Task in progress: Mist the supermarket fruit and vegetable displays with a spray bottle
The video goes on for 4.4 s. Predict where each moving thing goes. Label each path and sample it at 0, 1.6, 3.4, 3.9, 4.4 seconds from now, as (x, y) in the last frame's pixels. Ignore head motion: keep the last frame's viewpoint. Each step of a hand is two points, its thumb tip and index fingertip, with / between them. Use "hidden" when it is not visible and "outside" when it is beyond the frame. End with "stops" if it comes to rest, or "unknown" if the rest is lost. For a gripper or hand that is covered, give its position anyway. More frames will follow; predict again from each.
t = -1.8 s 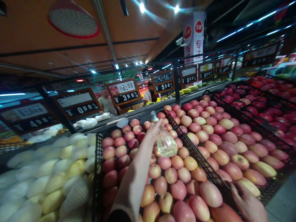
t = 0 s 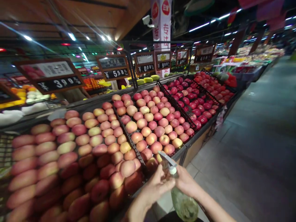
clear spray bottle with yellowish liquid: (182, 197) hidden (170, 155) (182, 138) (167, 137)
left hand: (167, 173)/(165, 161) (131, 132)/(127, 135) (130, 131)/(126, 136) (129, 132)/(125, 133) (129, 132)/(126, 133)

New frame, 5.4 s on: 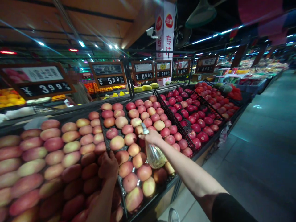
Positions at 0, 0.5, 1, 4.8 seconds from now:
clear spray bottle with yellowish liquid: (154, 152) (155, 145) hidden (186, 135)

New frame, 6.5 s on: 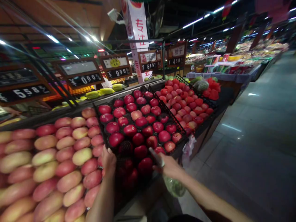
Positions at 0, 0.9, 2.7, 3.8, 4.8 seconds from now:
clear spray bottle with yellowish liquid: (171, 179) (169, 172) (162, 138) (138, 135) (127, 131)
right hand: (155, 168)/(157, 161) (151, 160)/(153, 154) (150, 125)/(152, 124) (122, 126)/(125, 124) (108, 124)/(112, 119)

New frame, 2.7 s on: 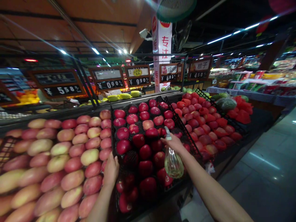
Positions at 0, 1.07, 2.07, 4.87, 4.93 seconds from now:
clear spray bottle with yellowish liquid: (173, 158) (146, 148) (136, 141) hidden (262, 153)
left hand: (117, 156)/(116, 150) (116, 156)/(116, 150) (115, 156)/(115, 150) (183, 128)/(176, 126) (186, 126)/(178, 124)
right hand: (161, 139)/(164, 139) (132, 135)/(136, 133) (120, 130)/(124, 126) unknown

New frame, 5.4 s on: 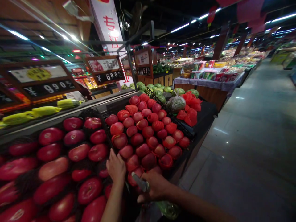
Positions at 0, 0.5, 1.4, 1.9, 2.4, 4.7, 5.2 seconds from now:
clear spray bottle with yellowish liquid: (162, 202) (202, 172) (203, 169) (193, 149) (190, 142) (182, 134) (162, 145)
right hand: (137, 205)/(142, 188) (189, 147)/(191, 150) (188, 164)/(189, 162) (181, 147)/(175, 141) (184, 134)/(173, 132) (176, 126)/(173, 123) (176, 125)/(174, 122)

